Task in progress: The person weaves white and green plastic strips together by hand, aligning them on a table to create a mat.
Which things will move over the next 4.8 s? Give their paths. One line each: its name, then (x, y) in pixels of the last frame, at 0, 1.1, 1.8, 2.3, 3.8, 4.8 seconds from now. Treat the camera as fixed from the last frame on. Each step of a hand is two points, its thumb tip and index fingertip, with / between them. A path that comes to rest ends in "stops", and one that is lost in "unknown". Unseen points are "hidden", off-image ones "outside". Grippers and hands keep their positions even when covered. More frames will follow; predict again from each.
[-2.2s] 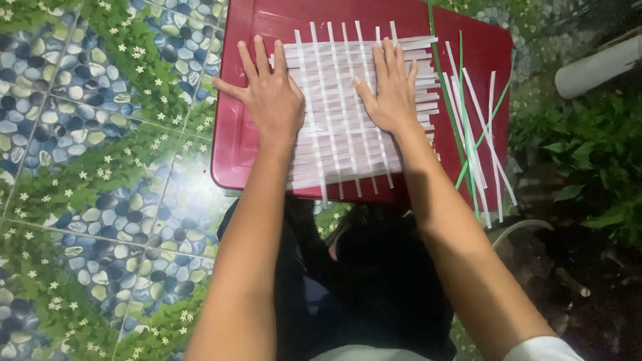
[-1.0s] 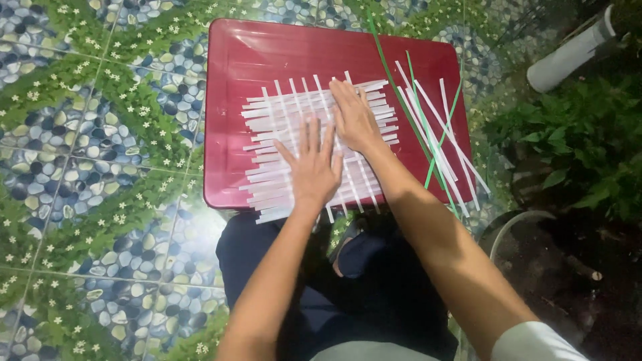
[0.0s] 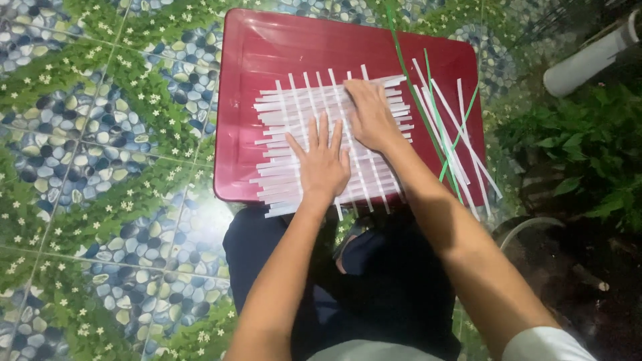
woven white strip mat: (333, 142) (330, 140) (328, 140) (341, 155) (331, 144) (331, 144)
left hand: (346, 149)/(340, 121) (319, 112)/(305, 83) (316, 111)/(304, 83) (321, 129)/(306, 103) (278, 266)/(231, 258) (282, 236)/(248, 212)
right hand: (355, 109)/(345, 85) (349, 142)/(365, 111) (350, 146)/(364, 115) (355, 158)/(367, 125) (450, 149)/(449, 145) (449, 110)/(457, 115)

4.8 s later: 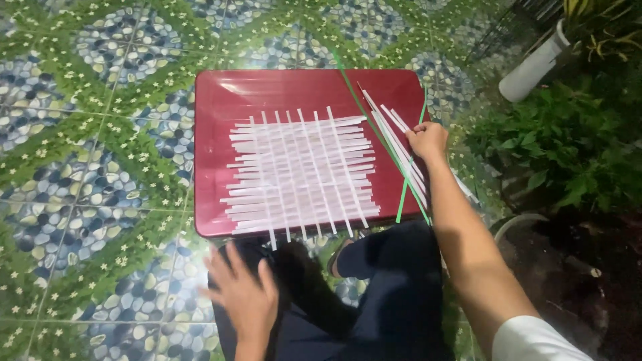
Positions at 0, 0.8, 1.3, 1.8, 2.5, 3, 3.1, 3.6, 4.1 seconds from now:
woven white strip mat: (300, 174) (304, 172) (296, 162) (293, 167) (288, 173) (287, 175) (287, 177) (293, 178) (298, 186)
white plastic strip: (430, 153) (401, 119) (403, 126) (421, 158) (385, 212) (384, 165) (376, 156) (358, 114) (396, 134)
left hand: (262, 264)/(229, 245) (335, 151)/(319, 129) (329, 148)/(320, 124) (319, 147)/(302, 126) (297, 148)/(269, 140) (293, 151)/(262, 141) (293, 152)/(265, 142) (299, 153)/(277, 138) (314, 160)/(301, 137)
right hand: (407, 130)/(415, 133) (367, 102)/(364, 98) (367, 111)/(364, 109) (389, 135)/(386, 131) (348, 185)/(346, 180) (349, 145)/(345, 141) (340, 139)/(337, 135) (322, 103)/(319, 100) (357, 124)/(350, 121)

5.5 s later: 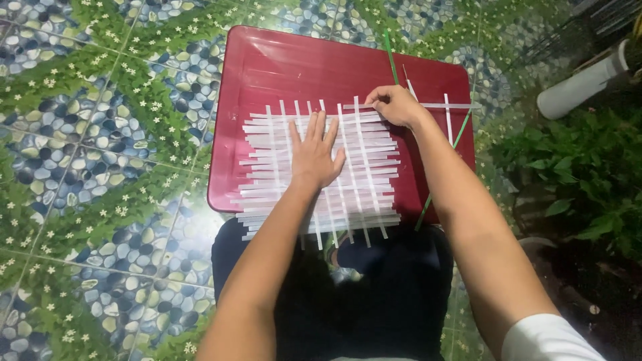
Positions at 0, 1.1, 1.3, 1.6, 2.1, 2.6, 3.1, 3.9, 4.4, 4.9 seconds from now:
white plastic strip: (411, 105) (405, 107) (403, 108) (390, 103) (387, 105) (390, 120) (387, 128) (384, 122) (380, 117) (379, 115)
right hand: (376, 106)/(367, 105) (363, 106)/(361, 102) (360, 108)/(360, 99) (337, 105)/(342, 94) (331, 113)/(330, 108) (332, 103)/(335, 101) (330, 101)/(328, 102) (328, 96)/(321, 96) (327, 106)/(323, 95) (329, 103)/(325, 91)

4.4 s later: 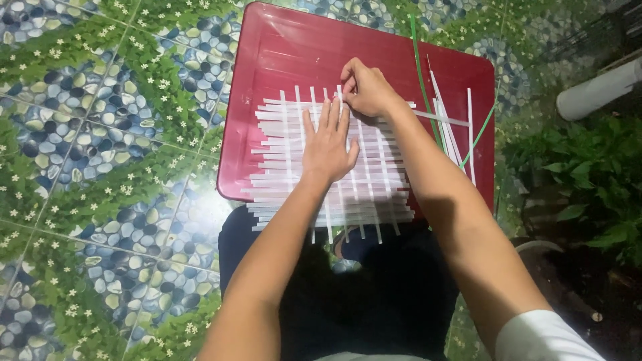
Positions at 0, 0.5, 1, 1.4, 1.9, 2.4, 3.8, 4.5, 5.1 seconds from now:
white plastic strip: (402, 110) (401, 107) (401, 105) (400, 102) (395, 105) (393, 103) (380, 102) stops
left hand: (357, 138)/(346, 105) (356, 138)/(345, 105) (355, 138)/(345, 105) (354, 140)/(346, 108) (353, 139)/(345, 109) (353, 139)/(345, 108) (352, 135)/(341, 121) (352, 136)/(340, 121) (352, 136)/(341, 114)
right hand: (347, 95)/(343, 82) (348, 92)/(346, 79) (352, 96)/(351, 102) (347, 100)/(346, 100) (347, 97)/(342, 95) (350, 101)/(349, 95) (319, 90)/(314, 95) (320, 92)/(310, 98) (319, 91)/(303, 84)

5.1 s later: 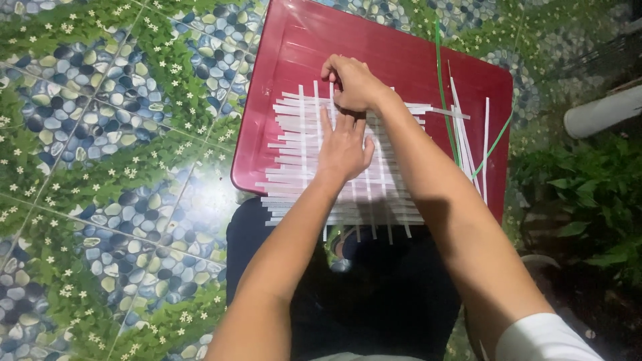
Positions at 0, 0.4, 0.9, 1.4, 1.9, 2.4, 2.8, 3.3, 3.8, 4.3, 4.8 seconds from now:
white plastic strip: (401, 105) (400, 107) (400, 106) (400, 107) (399, 105) (399, 105) (398, 101) (395, 103) (396, 101) (386, 98) (383, 96)
left hand: (370, 136)/(361, 113) (369, 136)/(357, 123) (370, 137)/(359, 112) (369, 137)/(356, 125) (368, 137)/(359, 123) (368, 138)/(354, 130) (369, 137)/(358, 120) (369, 137)/(359, 111) (368, 136)/(358, 119) (369, 136)/(358, 108) (367, 135)/(355, 131)
right hand: (341, 88)/(326, 79) (338, 97)/(324, 79) (334, 105)/(319, 83) (335, 106)/(321, 79) (332, 108)/(323, 75) (340, 97)/(323, 79) (347, 86)/(323, 80) (334, 93)/(327, 75) (341, 91)/(341, 94) (337, 86)/(333, 78) (324, 89)/(324, 82)

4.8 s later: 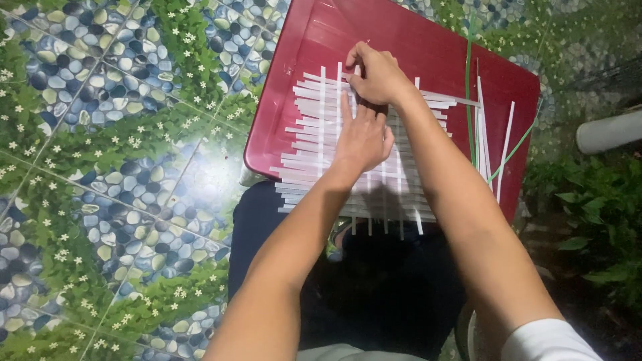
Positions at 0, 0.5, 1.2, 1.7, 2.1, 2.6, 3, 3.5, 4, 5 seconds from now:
white plastic strip: (411, 89) (405, 90) (392, 85) stops
left hand: (389, 128)/(375, 123) (387, 130)/(374, 120) (385, 131)/(382, 120) (386, 130)/(377, 120) (388, 130)/(377, 124) (387, 130)/(386, 125) (385, 131)/(389, 131) (385, 128)/(390, 119) (382, 128)/(386, 130) (325, 100)/(316, 70)
right hand: (350, 75)/(351, 68) (340, 70)/(345, 67) (326, 72)/(320, 70) (332, 72)/(329, 73) (332, 72)/(333, 81) (330, 73)/(330, 75) (325, 70)/(322, 67) (340, 74)/(327, 67) (327, 124)/(316, 85) (330, 119)/(328, 84)

